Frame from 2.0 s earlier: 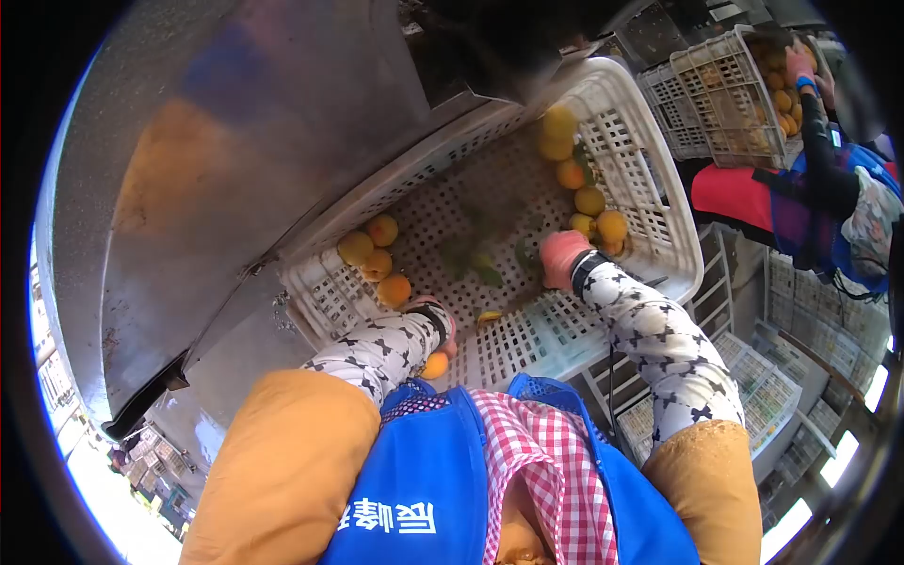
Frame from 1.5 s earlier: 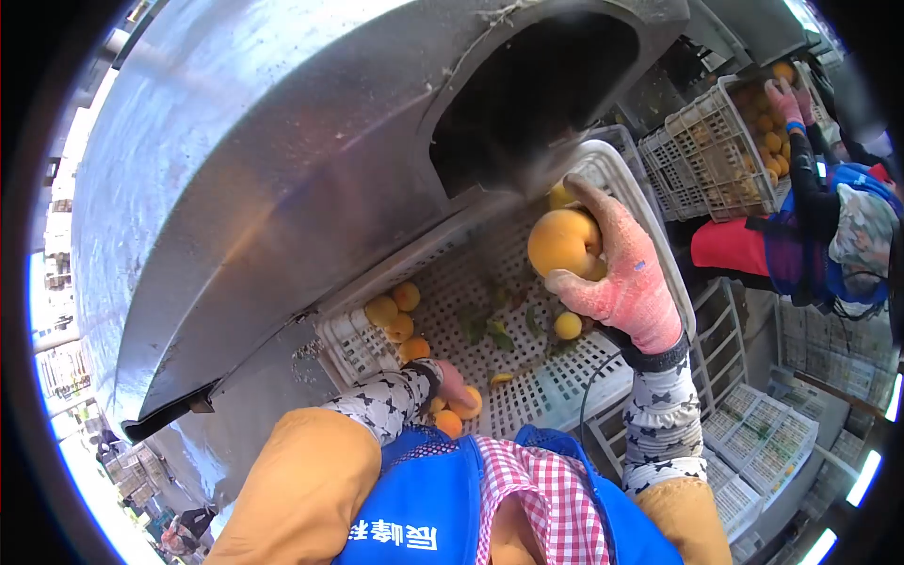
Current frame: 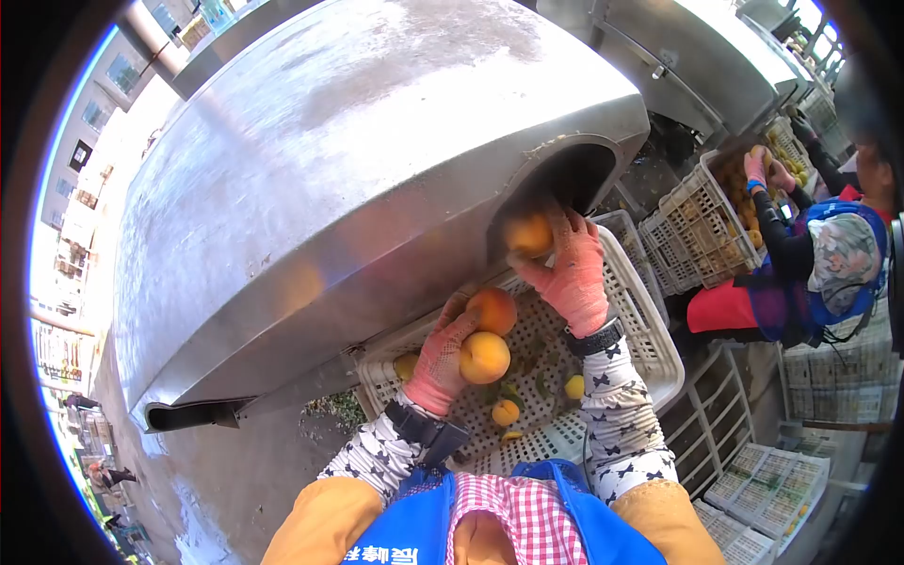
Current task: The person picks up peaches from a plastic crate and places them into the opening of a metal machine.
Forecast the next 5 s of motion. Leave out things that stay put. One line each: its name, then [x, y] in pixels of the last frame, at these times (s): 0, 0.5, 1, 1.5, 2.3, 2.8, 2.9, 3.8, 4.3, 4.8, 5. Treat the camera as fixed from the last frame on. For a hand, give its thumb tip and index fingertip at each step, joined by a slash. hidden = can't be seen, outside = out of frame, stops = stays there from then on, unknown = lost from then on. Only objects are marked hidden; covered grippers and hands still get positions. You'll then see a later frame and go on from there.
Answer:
reddish peach: [492, 311] [509, 300] [539, 256] hidden hidden hidden hidden hidden hidden hidden hidden
yellow-orange peach: [483, 357] [498, 356] [511, 349] [510, 324] hidden hidden hidden hidden hidden hidden hidden
orange peach: [504, 412] [504, 412] [504, 412] [504, 412] [505, 407] [509, 356] [512, 346] [533, 261] hidden hidden hidden
yellow peach with leaves: [576, 387] [576, 387] [576, 387] [585, 372] [592, 361] [544, 327] [544, 302] hidden hidden hidden hidden
orange peach: [433, 402] [433, 402] [433, 402] [433, 402] [433, 402] hidden hidden hidden hidden [480, 408] [507, 377]
yellow-orange peach: [608, 355] [608, 355] [608, 355] [608, 355] [608, 355] [608, 355] [608, 355] [608, 355] [608, 355] [570, 366] [530, 347]
left hand: [476, 308]/[484, 289] [491, 308]/[499, 280] [519, 328]/[515, 289] [517, 318]/[512, 286] [519, 392]/[520, 399] [519, 316]/[541, 311] [527, 312]/[538, 293] [490, 308]/[503, 288] [447, 422]/[450, 409] [492, 400]/[498, 403] [524, 345]/[540, 359]
right hand: [520, 254]/[548, 195] [522, 326]/[537, 260] [519, 280]/[556, 223] [507, 353]/[519, 287] [570, 404]/[578, 391] [530, 350]/[547, 300] [528, 329]/[550, 278] [521, 282]/[546, 227] [577, 266]/[579, 242] [570, 367]/[574, 353] [543, 353]/[537, 329]

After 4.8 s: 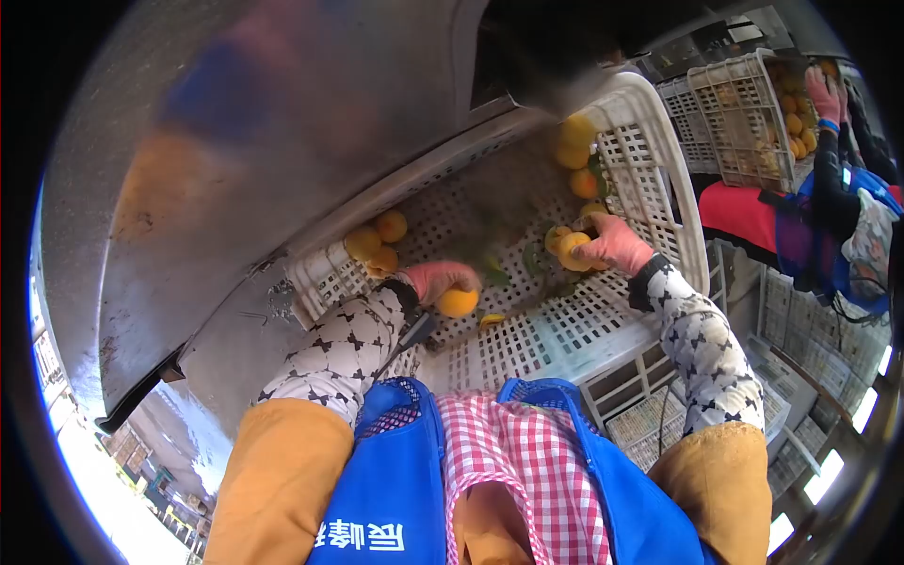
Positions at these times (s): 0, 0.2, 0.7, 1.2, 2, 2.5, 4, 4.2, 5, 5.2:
orange peach: [456, 299] [498, 285] [506, 260] [521, 240] [558, 60] hidden hidden hidden hidden hidden
yellow-orange peach: [575, 251] [537, 244] [600, 94] hidden hidden hidden hidden hidden hidden hidden
yellow peach: [593, 215] hidden hidden hidden hidden [607, 183] hidden hidden hidden hidden
red-blushed peach: [611, 260] [611, 260] [611, 260] [611, 260] [611, 260] [611, 260] [640, 179] [577, 84] hidden hidden
yellow-orange peach: [390, 225] [390, 225] [390, 225] [390, 225] [390, 225] hidden [488, 183] [446, 217] [596, 96] [537, 59]
yellow-orange peach: [381, 260] [381, 260] [381, 260] [381, 260] [381, 260] [381, 260] [486, 286] [449, 317] [487, 282] [453, 263]
left hand: [470, 284]/[478, 287] [523, 232]/[543, 250] [510, 206]/[527, 169] [523, 224]/[518, 166] [504, 204]/[498, 162] [474, 223]/[454, 194] [425, 187]/[499, 168] [384, 230]/[457, 203] [475, 201]/[507, 183] [413, 198]/[453, 191]
right hand: [573, 252]/[576, 230] [554, 252]/[542, 207] [553, 118]/[627, 40] [499, 274]/[555, 167] [517, 88]/[598, 13] [591, 192]/[601, 168] [603, 217]/[674, 107] [538, 109]/[614, 39] [553, 129]/[647, 44] [504, 78]/[587, 14]

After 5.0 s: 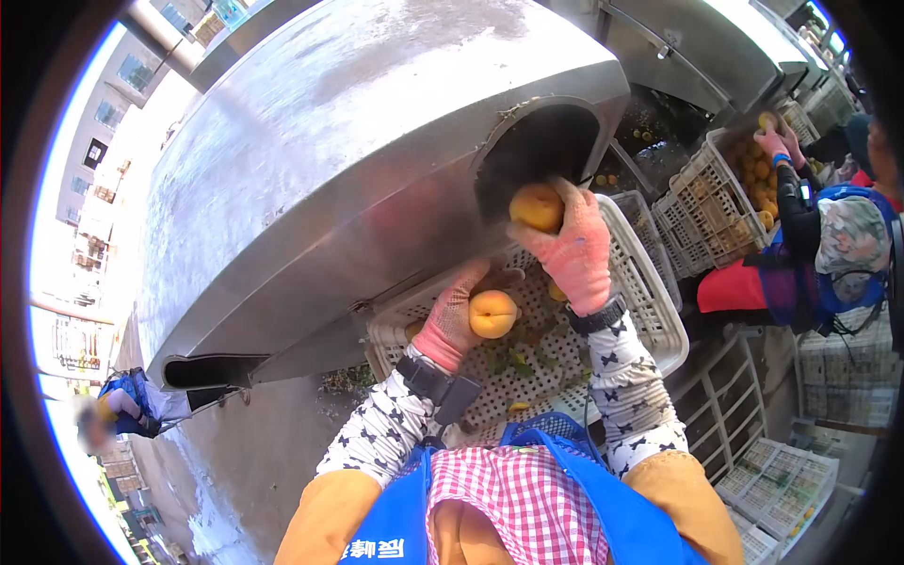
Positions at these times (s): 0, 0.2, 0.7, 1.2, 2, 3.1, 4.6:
yellow-orange peach: [535, 209] [518, 198] hidden hidden hidden hidden hidden
yellow-orange peach: [417, 332] [417, 332] [417, 332] [421, 329] hidden [493, 321] [502, 307]
yellow-orange peach: [441, 323] [441, 323] [441, 323] [441, 323] [467, 316] [516, 274] hidden
yellow peach: [576, 248] [576, 248] [576, 248] [576, 248] [576, 248] [576, 248] [550, 295]
yellow-orange peach: [534, 275] [534, 275] [534, 275] [534, 275] [534, 275] hidden [510, 281]
left hand: [485, 271]/[506, 267] [455, 275]/[478, 276] [508, 300]/[502, 271] [451, 329]/[421, 322] [483, 323]/[457, 306] [478, 249]/[520, 258] [485, 267]/[518, 274]
right hand: [515, 228]/[553, 176] [501, 210]/[538, 166] [488, 319]/[489, 260] [566, 156]/[568, 140] [554, 274]/[565, 226] [516, 305]/[527, 238] [541, 318]/[562, 264]

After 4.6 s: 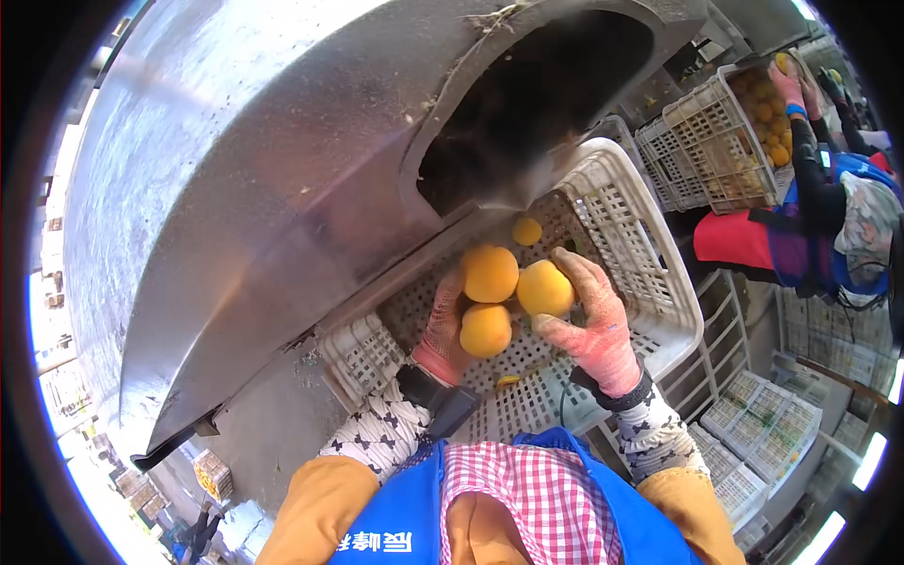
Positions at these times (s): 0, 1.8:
yellow-orange peach: [484, 329] [496, 305]
left hand: [453, 263]/[499, 260] [489, 273]/[498, 239]
right hand: [537, 329]/[563, 250] [505, 328]/[511, 230]

